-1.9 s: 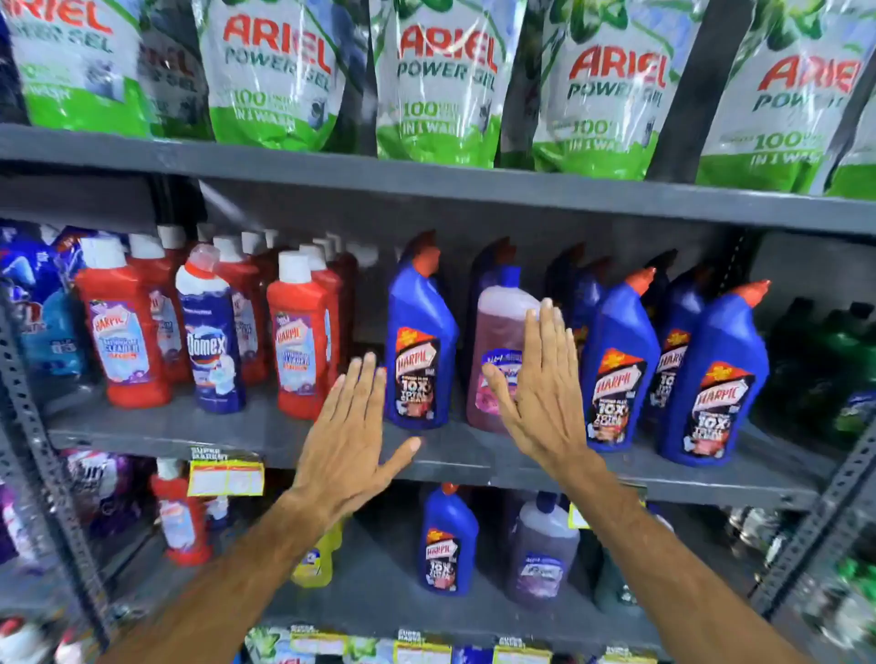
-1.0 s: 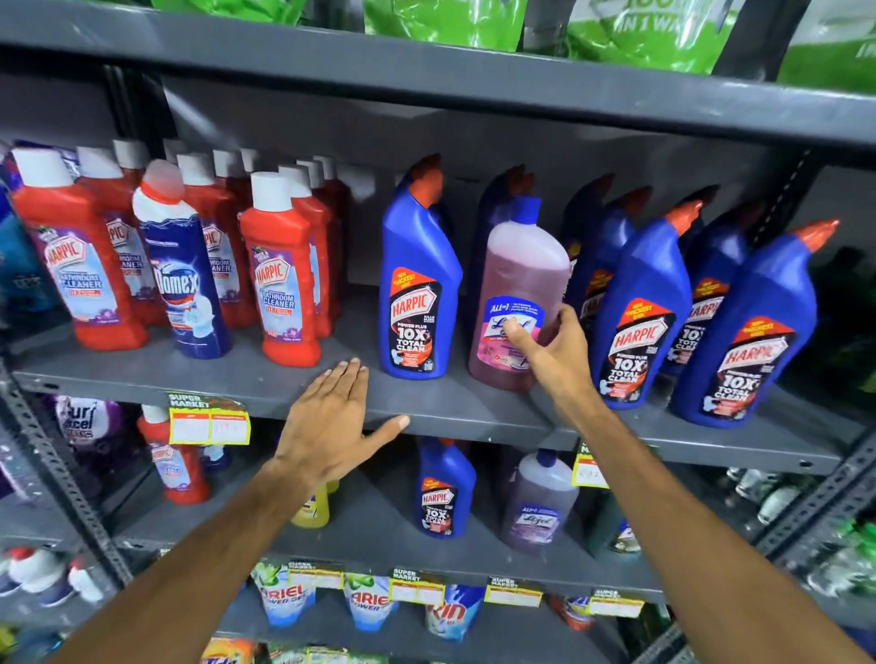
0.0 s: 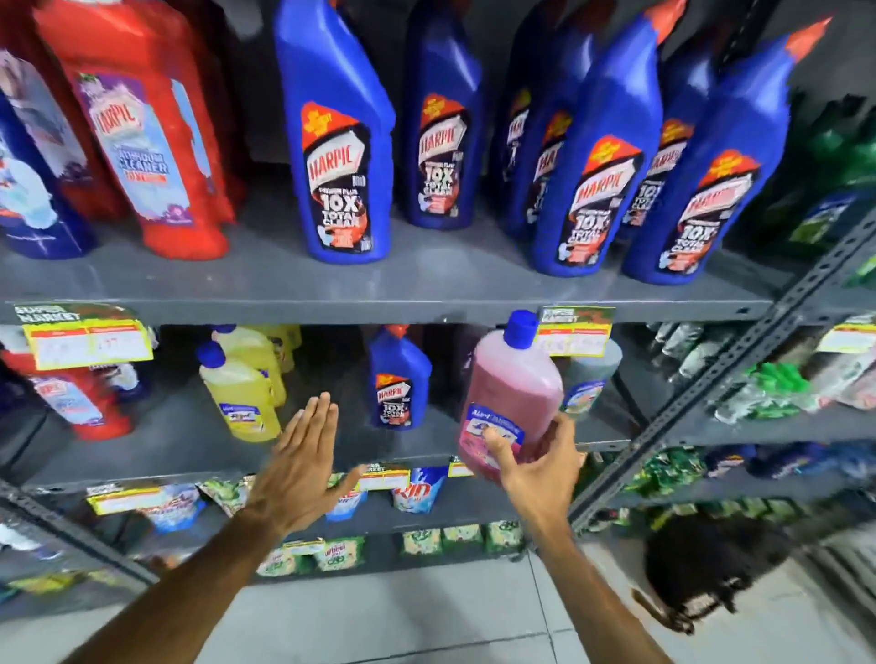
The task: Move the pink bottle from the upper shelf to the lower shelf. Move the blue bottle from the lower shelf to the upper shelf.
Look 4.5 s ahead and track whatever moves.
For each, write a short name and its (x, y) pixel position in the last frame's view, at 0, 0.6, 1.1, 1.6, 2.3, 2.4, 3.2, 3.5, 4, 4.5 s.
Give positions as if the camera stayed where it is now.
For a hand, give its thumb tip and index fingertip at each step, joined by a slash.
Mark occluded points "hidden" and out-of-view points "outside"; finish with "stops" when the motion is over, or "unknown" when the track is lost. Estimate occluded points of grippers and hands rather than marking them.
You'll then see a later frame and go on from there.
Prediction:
pink Lizol bottle: (509, 400) (454, 389) (450, 383) stops
blue Harpic bottle: (398, 378) (398, 378) (398, 378) (389, 369) (385, 403) (386, 403) (450, 160) stops
left hand: (362, 465)/(327, 412) (367, 459)/(336, 407) (366, 458)/(333, 412) (366, 457)/(334, 414) (355, 483)/(320, 412) (352, 478)/(312, 397) (354, 301)/(274, 228) stops
right hand: (485, 432)/(526, 414) (438, 417)/(472, 407) (437, 411)/(487, 405) (379, 366)/(403, 330) (381, 404)/(399, 379) (375, 401)/(400, 375) (433, 83)/(468, 34) (437, 85)/(469, 43) (437, 247)/(465, 192) (438, 240)/(464, 192)

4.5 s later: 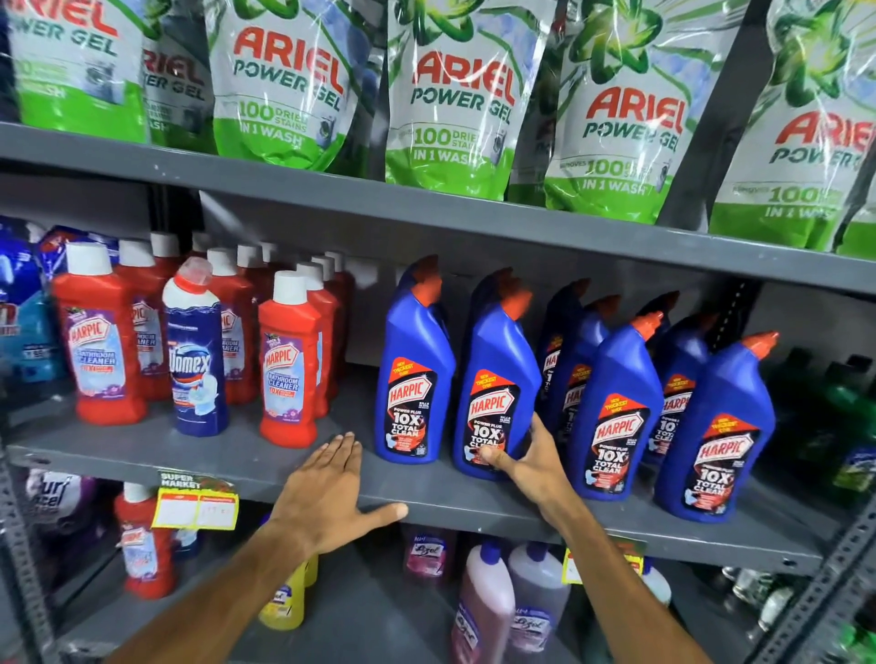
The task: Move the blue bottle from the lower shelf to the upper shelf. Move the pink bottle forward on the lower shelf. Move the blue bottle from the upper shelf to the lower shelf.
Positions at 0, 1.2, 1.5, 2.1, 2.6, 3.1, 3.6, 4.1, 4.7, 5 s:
pink Lizol bottle: (483, 604) (483, 604) (480, 604) (436, 573) stops
left hand: (403, 508)/(354, 435) outside/(349, 630) outside/(350, 618) outside/(355, 606) outside/(355, 605) outside/(356, 607) outside/(353, 596) (283, 607)/(251, 523) (64, 491)/(53, 412) (81, 490)/(58, 421)
right hand: (479, 455)/(503, 417) (478, 656)/(506, 617) (461, 654)/(497, 625) (427, 622)/(450, 594) (423, 636)/(440, 602) (425, 639)/(442, 605) (429, 637)/(468, 587) (325, 577)/(323, 549) (176, 398)/(241, 362) (177, 391)/(221, 368)

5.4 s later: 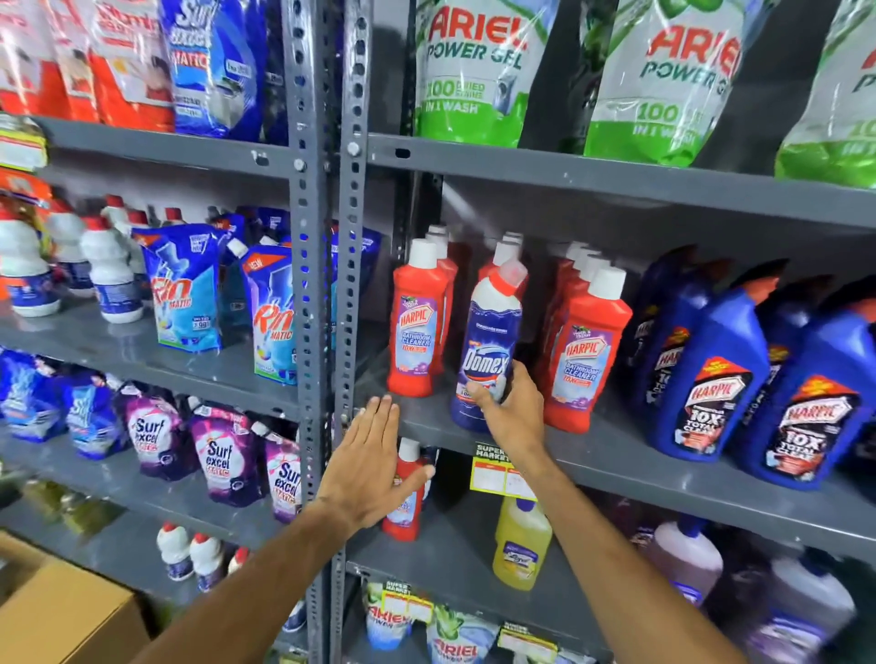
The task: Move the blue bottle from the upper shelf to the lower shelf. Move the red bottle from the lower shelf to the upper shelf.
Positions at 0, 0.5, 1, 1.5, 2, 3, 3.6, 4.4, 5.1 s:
dark blue Domex bottle: (489, 349) (462, 426) (462, 538) (466, 515) stops
red Harpic bottle: (404, 496) (404, 496) (404, 496) (404, 496) (404, 496) (415, 513) (479, 359) (484, 347) (486, 342)
left hand: (432, 465)/(392, 400) (413, 545)/(376, 476) (413, 600)/(383, 548) (410, 598)/(382, 547) (411, 595)/(382, 546) (389, 570)/(358, 518) (426, 436)/(387, 380) (431, 438)/(390, 391) (432, 439)/(392, 392)
right hand: (468, 385)/(495, 366) (439, 473)/(465, 446) (444, 567)/(464, 543) (448, 547)/(473, 532) (418, 572)/(431, 564) (405, 542)/(421, 521) (468, 388)/(490, 360) (466, 410)/(487, 373) (467, 402)/(489, 369)

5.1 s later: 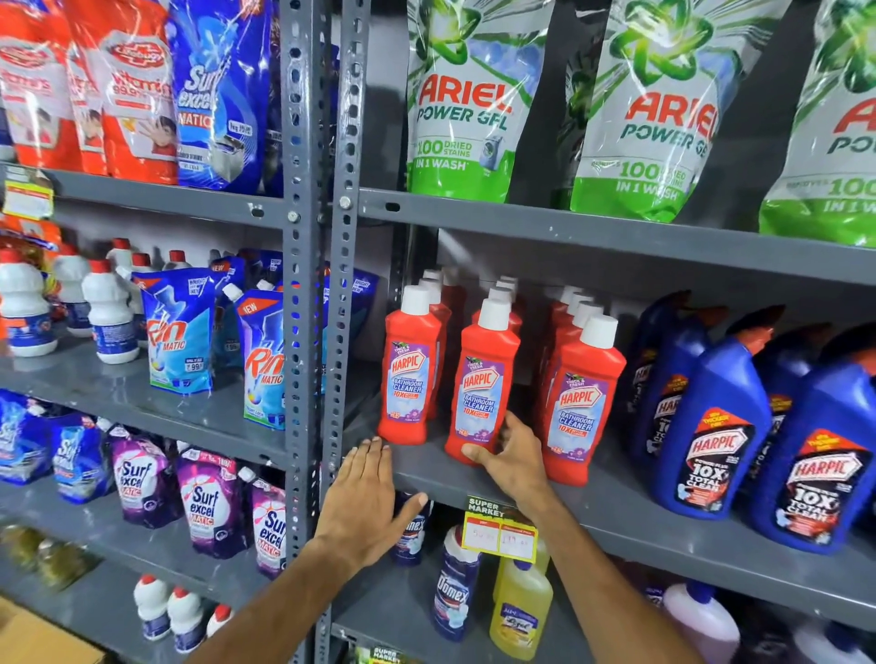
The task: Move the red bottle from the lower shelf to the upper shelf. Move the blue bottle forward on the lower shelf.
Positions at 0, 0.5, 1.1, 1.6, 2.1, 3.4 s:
dark blue Domex bottle: (457, 582) (457, 582) (457, 582) (457, 582) (456, 565) (395, 544)
red Harpic bottle: (482, 385) (481, 382) (482, 379) (509, 382) stops
left hand: (422, 492)/(382, 440) (421, 492)/(383, 440) (417, 512)/(379, 453) (400, 629)/(373, 574) (393, 635)/(362, 590) (393, 637)/(364, 591)
right hand: (460, 451)/(483, 416) (461, 453)/(483, 418) (467, 456)/(503, 417) (459, 633)/(469, 603) (434, 619)/(453, 600) (383, 599)/(401, 574)

